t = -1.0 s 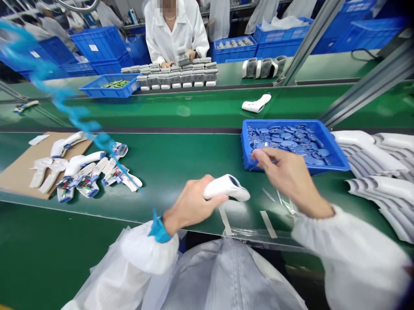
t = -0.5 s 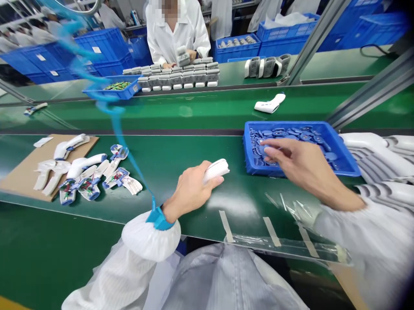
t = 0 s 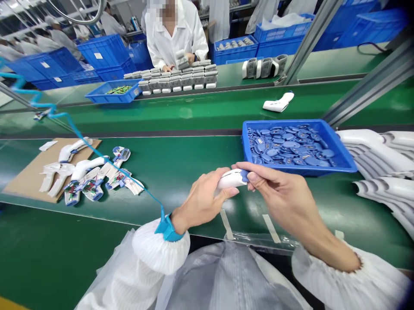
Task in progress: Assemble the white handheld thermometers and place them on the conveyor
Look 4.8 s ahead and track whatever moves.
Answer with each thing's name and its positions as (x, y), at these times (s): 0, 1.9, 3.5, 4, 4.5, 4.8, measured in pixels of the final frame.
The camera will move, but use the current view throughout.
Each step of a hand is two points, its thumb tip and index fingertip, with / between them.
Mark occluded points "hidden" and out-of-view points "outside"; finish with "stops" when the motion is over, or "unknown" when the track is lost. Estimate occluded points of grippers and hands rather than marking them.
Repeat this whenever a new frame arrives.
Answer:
white handheld thermometer: (230, 180) (209, 120) stops
white thermometer body with blue trim: (126, 182) (118, 181) (252, 203) (261, 208) (253, 203) (250, 204)
white plastic shell half: (391, 189) (391, 189) (391, 189) (391, 189) (277, 213) (258, 211)
left hand: (238, 189)/(236, 175) (110, 121)/(108, 126) (250, 205)/(240, 197) (255, 204)/(247, 199) (257, 205)/(251, 194) (254, 211)/(248, 200)
right hand: (249, 173)/(236, 166) (128, 189)/(134, 179) unknown

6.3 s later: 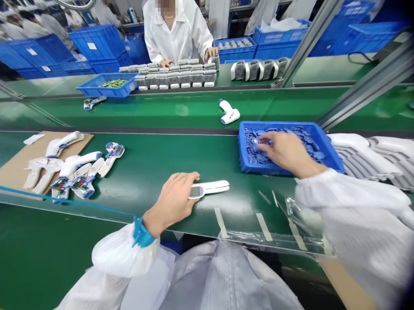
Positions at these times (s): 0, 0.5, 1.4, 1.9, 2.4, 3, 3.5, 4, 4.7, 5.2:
white thermometer body with blue trim: (206, 189) (211, 172) (223, 179) (222, 188) (210, 193) (203, 187) (170, 116) (193, 110) stops
white thermometer body with blue trim: (112, 155) (112, 155) (112, 155) (112, 155) (112, 155) (112, 155) (111, 157) (111, 158) (201, 182) (234, 191)
small blue oval cap: (258, 142) (253, 154) (235, 176) hidden hidden hidden hidden hidden hidden hidden
left hand: (198, 196)/(202, 183) (221, 175)/(213, 173) (239, 188)/(228, 186) (220, 177)/(214, 185) (209, 168)/(198, 187) (190, 155)/(194, 174) (149, 107)/(147, 119) (127, 148)/(117, 150) (205, 182)/(199, 177) (232, 195)/(226, 187)
right hand: (255, 144)/(257, 145) (251, 151)/(246, 147) (238, 177)/(230, 173) (233, 190)/(231, 186) (208, 193)/(207, 191) (199, 190)/(202, 194) unknown

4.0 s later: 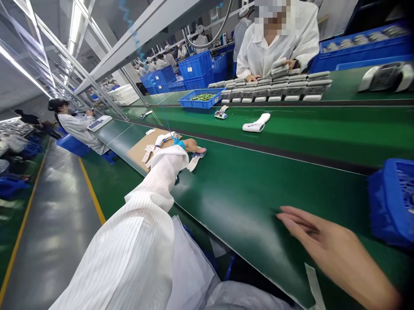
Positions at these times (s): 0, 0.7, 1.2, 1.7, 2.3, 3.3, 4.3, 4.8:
white thermometer body with blue trim: (196, 158) (314, 226) outside outside outside outside (275, 219) (350, 270)
white thermometer body with blue trim: (221, 113) (221, 113) (221, 113) (221, 113) (221, 113) (221, 113) (246, 152) (249, 157)
left hand: (206, 151)/(198, 151) (302, 222)/(290, 211) (361, 268)/(349, 249) (404, 265)/(380, 263) outside (391, 237)/(354, 229) (270, 209)/(262, 210) (330, 248)/(305, 248)

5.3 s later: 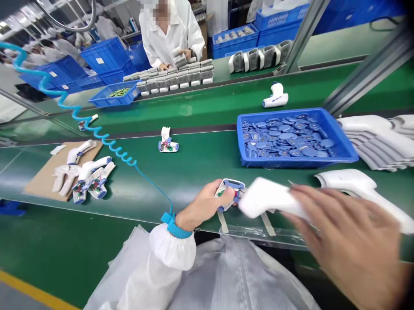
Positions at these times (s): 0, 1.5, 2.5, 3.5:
white thermometer body with blue trim: (235, 193) (215, 185) (232, 175) (211, 190)
white plastic shell half: (275, 198) (219, 190) (234, 179) hidden
small blue oval cap: hidden (257, 140) (245, 168) (230, 206)
left hand: (239, 187)/(239, 190) (211, 190)/(211, 173) (239, 177)/(233, 175) (202, 156)/(201, 176)
right hand: (293, 211)/(293, 193) (259, 144)/(256, 144) (241, 170)/(232, 163) (211, 195)/(213, 198)

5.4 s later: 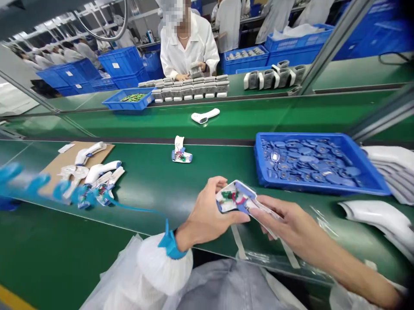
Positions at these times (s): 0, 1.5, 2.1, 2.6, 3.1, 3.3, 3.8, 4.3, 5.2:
white thermometer body with blue trim: (243, 201) (287, 222) (266, 225) (261, 218) (256, 213) (232, 198) (247, 184) (258, 195) (260, 204)
white plastic shell half: (382, 215) (328, 234) (261, 224) (258, 216) (255, 213) hidden hidden hidden hidden
small blue oval cap: hidden hidden hidden hidden hidden (278, 155) (268, 171) (275, 187) hidden
left hand: (247, 214)/(233, 192) (286, 219)/(275, 212) (273, 233)/(271, 220) (266, 226)/(258, 214) (253, 219)/(239, 211) (226, 206)/(221, 192) (251, 191)/(246, 184) (262, 203)/(258, 188) (259, 208)/(251, 203)
right hand: (252, 207)/(244, 211) (328, 239)/(325, 224) (255, 196)/(264, 214) (267, 183)/(275, 213) (264, 171)/(262, 189) (276, 157)/(278, 157) (276, 170)/(267, 165) (282, 192)/(271, 186) (267, 205)/(260, 202)

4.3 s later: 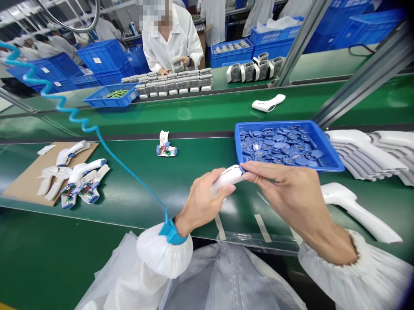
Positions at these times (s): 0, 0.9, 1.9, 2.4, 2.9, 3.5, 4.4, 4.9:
white thermometer body with blue trim: (166, 146) (166, 146) (166, 146) (166, 146) (174, 165) (230, 200) (236, 204) (236, 200)
white thermometer body with blue trim: (228, 178) (233, 188) (193, 191) (146, 115) (185, 116) stops
white plastic shell half: (353, 205) (353, 205) (353, 205) (353, 205) (353, 205) (353, 205) (265, 203) (237, 203)
left hand: (233, 185)/(232, 174) (234, 192)/(229, 188) (194, 163)/(195, 182) (135, 108)/(135, 119) (180, 165)/(174, 163) (229, 201)/(221, 197) (240, 199)/(237, 194) (242, 214)/(230, 203)
right hand: (247, 174)/(238, 170) (239, 188)/(235, 186) (203, 200)/(206, 206) (179, 151)/(180, 144) (180, 171)/(180, 175) unknown

